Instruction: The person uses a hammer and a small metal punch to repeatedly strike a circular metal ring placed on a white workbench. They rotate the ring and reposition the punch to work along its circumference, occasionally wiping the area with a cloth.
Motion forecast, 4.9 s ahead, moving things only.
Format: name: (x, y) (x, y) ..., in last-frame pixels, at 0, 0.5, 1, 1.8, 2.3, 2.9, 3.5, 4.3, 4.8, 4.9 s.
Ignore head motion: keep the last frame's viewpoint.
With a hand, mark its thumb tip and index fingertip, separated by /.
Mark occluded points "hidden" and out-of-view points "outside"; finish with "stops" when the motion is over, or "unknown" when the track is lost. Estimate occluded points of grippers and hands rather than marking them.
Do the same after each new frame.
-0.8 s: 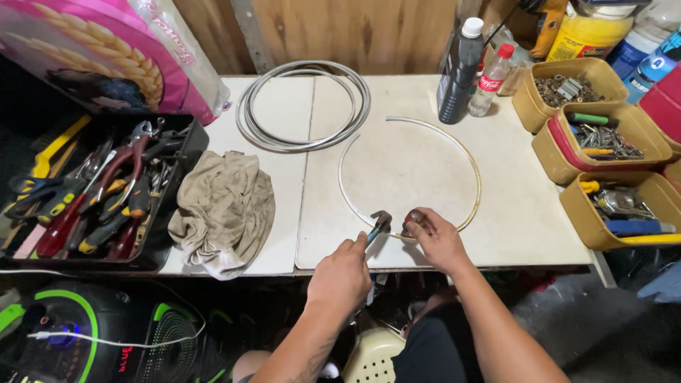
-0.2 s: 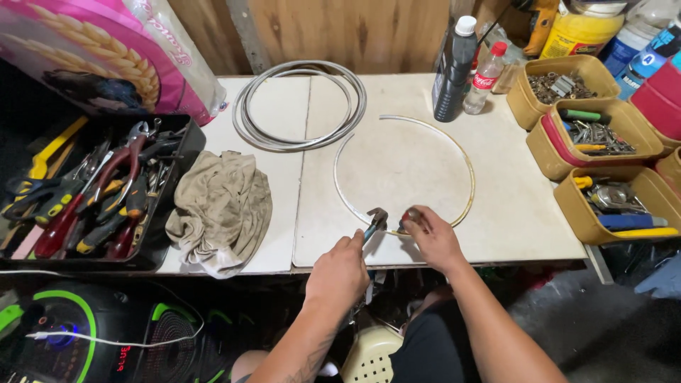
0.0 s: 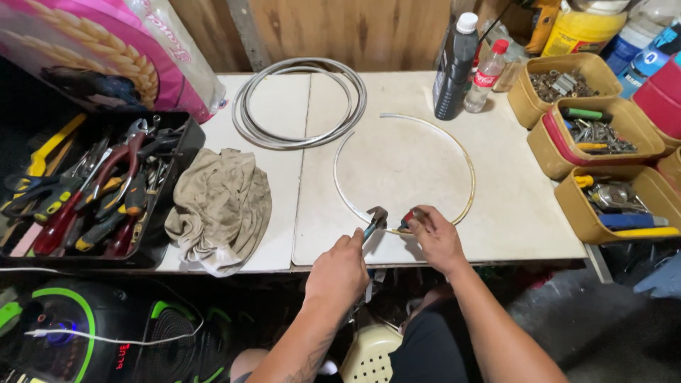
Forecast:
small claw hammer with blue handle: (370, 228) (370, 228) (370, 227) (369, 227) (370, 227) (406, 210) (407, 211) (366, 232) (349, 238) (345, 239)
red-handled metal punch: (410, 218) (406, 208) (417, 212) (415, 213) (414, 214) (412, 218) (413, 219) (426, 215) (425, 213) (424, 219)
left hand: (354, 255)/(359, 232) (355, 256)/(358, 232) (354, 256)/(357, 233) (354, 255)/(357, 234) (354, 254)/(358, 233) (383, 242)/(390, 213) (385, 244)/(392, 215) (357, 263)/(355, 236) (347, 265)/(339, 244) (343, 267)/(336, 246)
right hand: (409, 221)/(411, 211) (402, 208)/(404, 203) (416, 213)/(417, 206) (413, 217)/(415, 208) (410, 219)/(411, 207) (404, 226)/(405, 216) (405, 226)/(406, 221) (421, 225)/(424, 219) (421, 219)/(424, 213) (417, 228)/(422, 216)

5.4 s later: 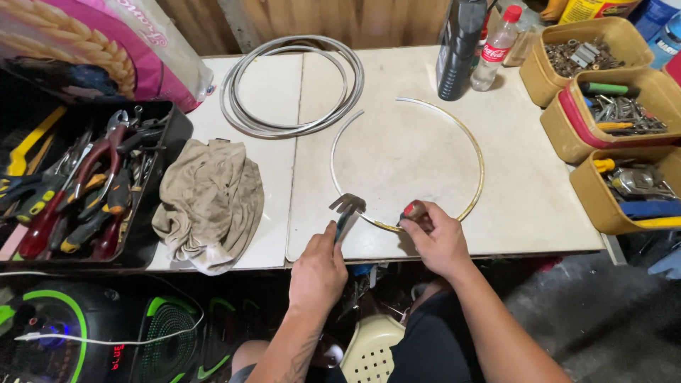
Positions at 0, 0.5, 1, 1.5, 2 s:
small claw hammer with blue handle: (344, 216) (344, 216) (344, 216) (405, 202) (397, 213)
left hand: (337, 247)/(334, 224) (338, 246)/(335, 224) (336, 246)/(334, 224) (376, 244)/(387, 208) (370, 251)/(380, 217)

